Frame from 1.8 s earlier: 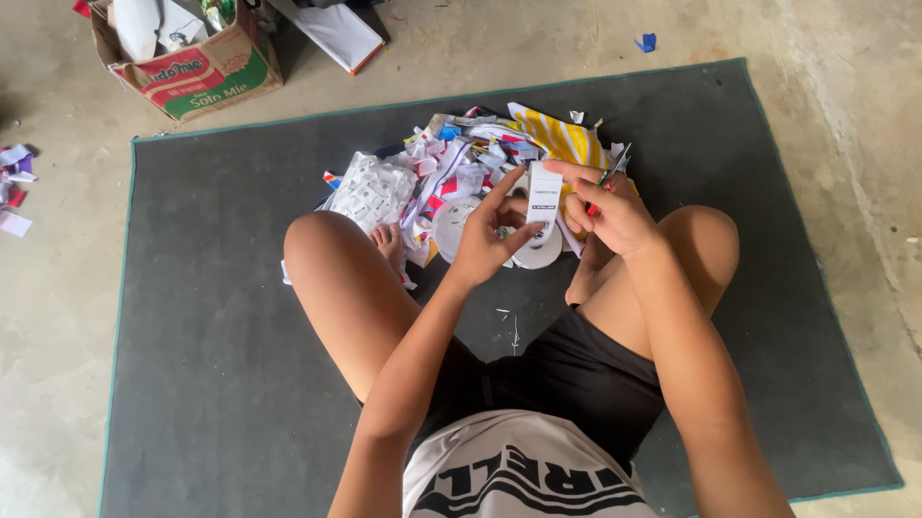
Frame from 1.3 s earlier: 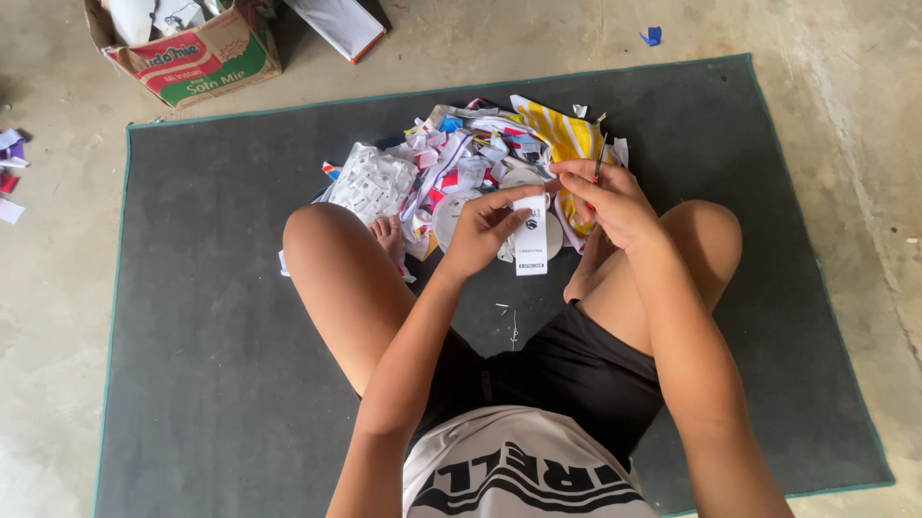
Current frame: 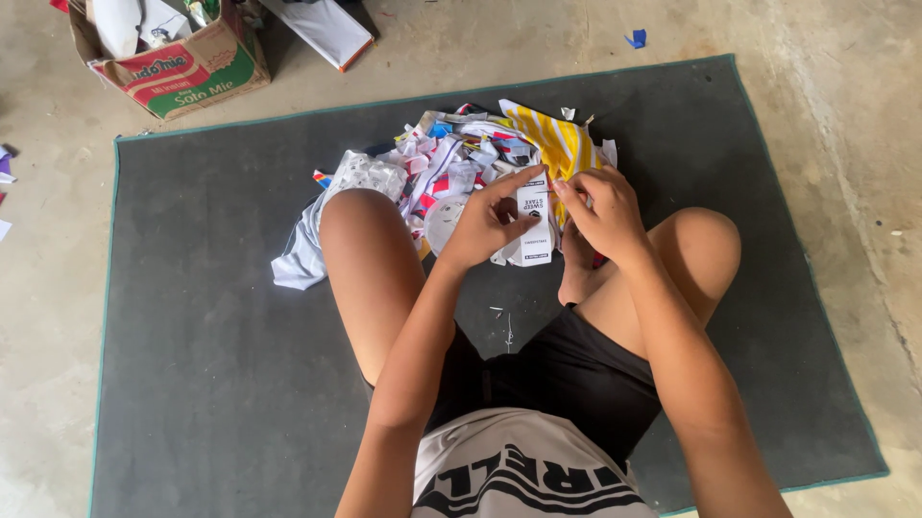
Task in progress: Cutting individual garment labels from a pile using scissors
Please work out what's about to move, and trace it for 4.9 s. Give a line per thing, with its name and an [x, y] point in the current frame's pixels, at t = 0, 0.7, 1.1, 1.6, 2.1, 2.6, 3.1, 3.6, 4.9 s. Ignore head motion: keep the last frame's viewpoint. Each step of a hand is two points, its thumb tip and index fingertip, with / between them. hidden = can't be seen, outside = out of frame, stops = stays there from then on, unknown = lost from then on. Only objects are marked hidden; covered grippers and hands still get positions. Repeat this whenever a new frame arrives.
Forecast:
right hand: [556, 185]/[570, 198] [545, 187]/[564, 204] [544, 186]/[566, 205] [544, 187]/[565, 204] [544, 189]/[563, 203] [544, 188]/[562, 204] [543, 188]/[560, 202] [540, 191]/[556, 199] [536, 195]/[552, 198]

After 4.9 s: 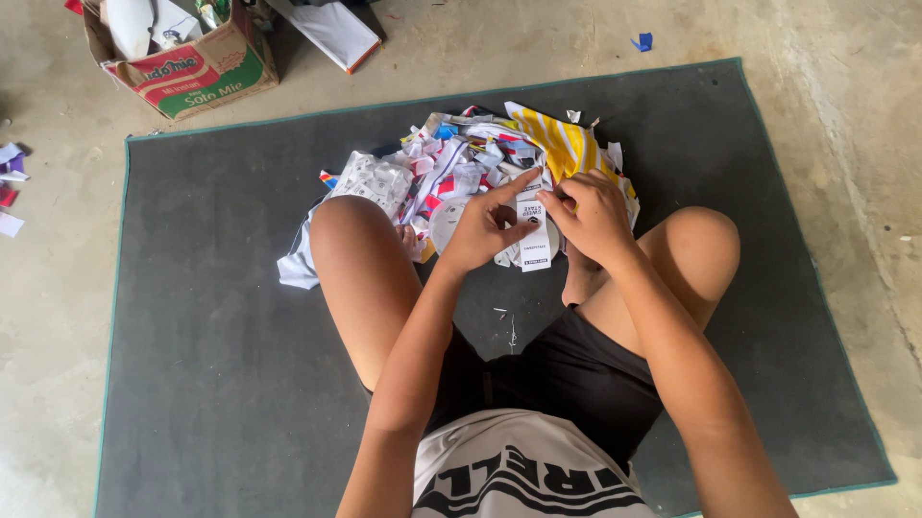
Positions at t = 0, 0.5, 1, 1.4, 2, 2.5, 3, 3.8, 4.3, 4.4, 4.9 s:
small red-handled scissors: hidden [585, 178] [618, 174] [624, 166] [608, 178] [604, 183] [602, 191] [576, 189] [560, 190] stops
white printed label strip: [533, 227] [519, 214] [557, 195] [560, 183] [566, 183] [568, 185] [542, 215] [525, 226] [518, 221] [519, 223] [526, 226]
white printed garment label: hidden hidden [542, 265] [526, 253] [469, 221] [472, 213] hidden hidden hidden hidden hidden
left hand: [535, 228]/[537, 174] [522, 210]/[508, 151] [549, 253]/[563, 217] [527, 235]/[535, 202] [468, 222]/[466, 217] [479, 206]/[470, 199] [542, 229]/[526, 164] [532, 225]/[534, 172] [525, 212]/[523, 166] [524, 213]/[521, 165] [531, 220]/[530, 166]
right hand: [540, 197]/[556, 201] [555, 200]/[545, 171] [586, 166]/[546, 148] [590, 163]/[570, 146] [575, 172]/[566, 155] [570, 179]/[562, 161] [571, 189]/[546, 175] [554, 200]/[549, 190] [567, 173]/[559, 203] [569, 171]/[566, 205] [552, 186]/[565, 207]

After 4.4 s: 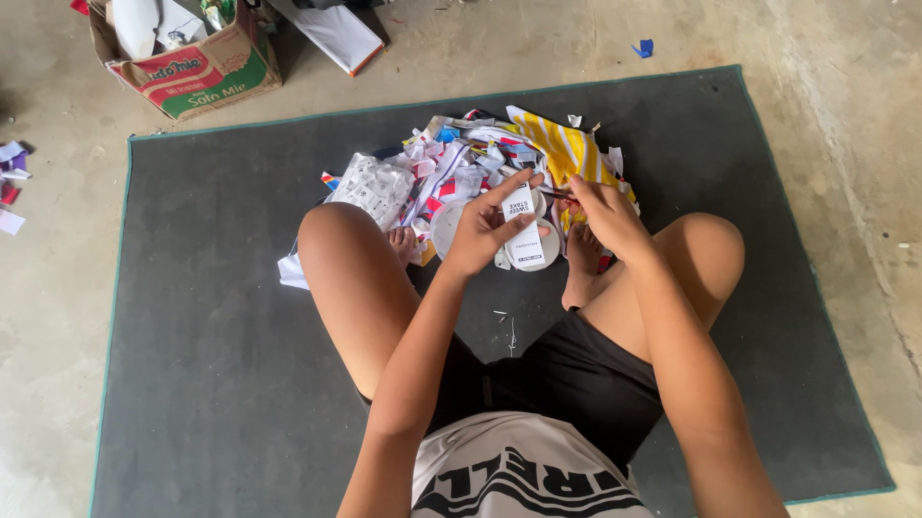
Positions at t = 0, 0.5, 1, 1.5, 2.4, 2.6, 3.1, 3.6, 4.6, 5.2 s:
left hand: [526, 216]/[524, 169] [534, 223]/[533, 170] [538, 231]/[540, 182] stops
right hand: [571, 175]/[568, 209] [555, 190]/[567, 211] [548, 197]/[562, 210] [545, 196]/[564, 210] [543, 200]/[561, 209] stops

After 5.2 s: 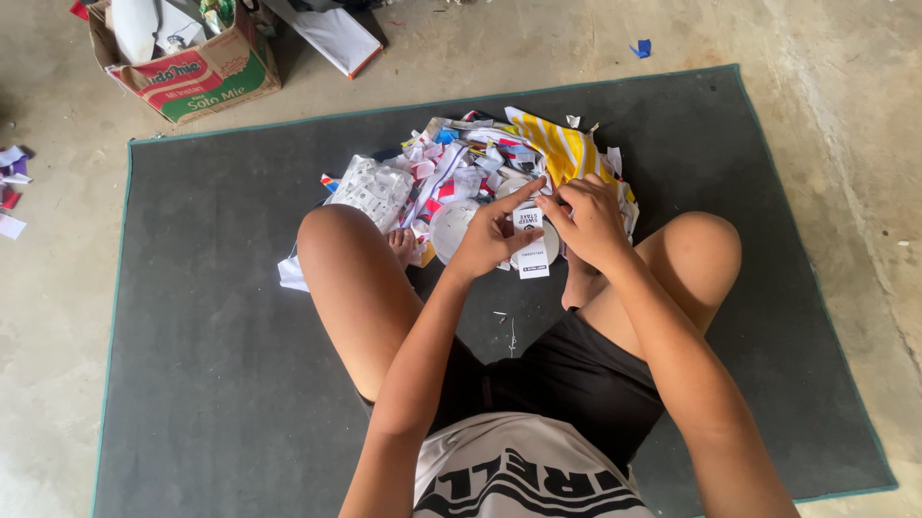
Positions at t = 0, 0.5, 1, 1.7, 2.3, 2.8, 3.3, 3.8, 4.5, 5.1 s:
small red-handled scissors: [556, 197] [553, 198] [552, 198] [552, 199] [562, 204] [569, 198] [556, 178] [541, 188] stops
left hand: [541, 234]/[542, 180] [544, 235]/[545, 179] [544, 234]/[545, 179] [539, 234]/[539, 183] [539, 232]/[535, 169] [531, 210]/[534, 199] [522, 197]/[526, 195] stops
right hand: [538, 202]/[557, 210] [535, 202]/[553, 210] [534, 202]/[552, 209] [534, 202]/[551, 211] [538, 216]/[540, 217] [540, 211]/[544, 209] [566, 180]/[559, 175] [542, 190]/[548, 184] stops

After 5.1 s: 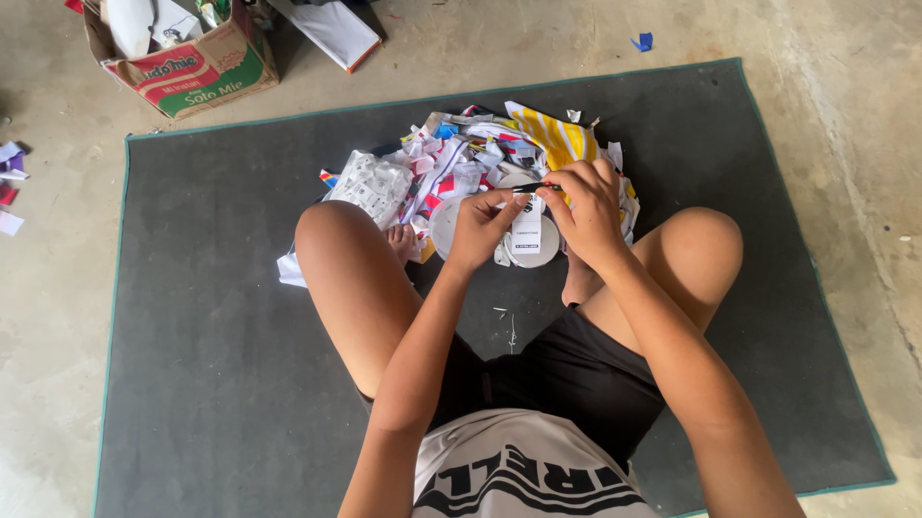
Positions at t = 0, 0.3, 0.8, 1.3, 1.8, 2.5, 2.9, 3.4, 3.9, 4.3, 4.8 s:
small red-handled scissors: [540, 186] [540, 187] [564, 169] [564, 175] [597, 196] [632, 167] [610, 178] [592, 192] [597, 179] [564, 206] [556, 202]
white printed label strip: [526, 223] [527, 223] [527, 221] [524, 221] [541, 190] [563, 174] [550, 201] [541, 224] [532, 214] [513, 198] [528, 202]
white printed garment label: hidden hidden hidden hidden [538, 238] [463, 228] hidden hidden hidden hidden hidden
left hand: [526, 199]/[528, 196] [526, 199]/[529, 197] [528, 197]/[530, 192] [526, 196]/[529, 191] [543, 219]/[550, 211] [459, 213]/[454, 212] [537, 206]/[524, 158] [541, 219]/[557, 195] [534, 211]/[546, 190] [512, 190]/[522, 168] [521, 194]/[532, 174]
right hand: [536, 190]/[545, 183] [536, 189]/[546, 185] [567, 171]/[565, 175] [567, 173]/[558, 177] [575, 173]/[544, 169] [606, 154]/[577, 150] [580, 169]/[554, 175] [562, 187]/[539, 190] [566, 181]/[559, 169] [571, 177]/[570, 208] [562, 180]/[573, 204]

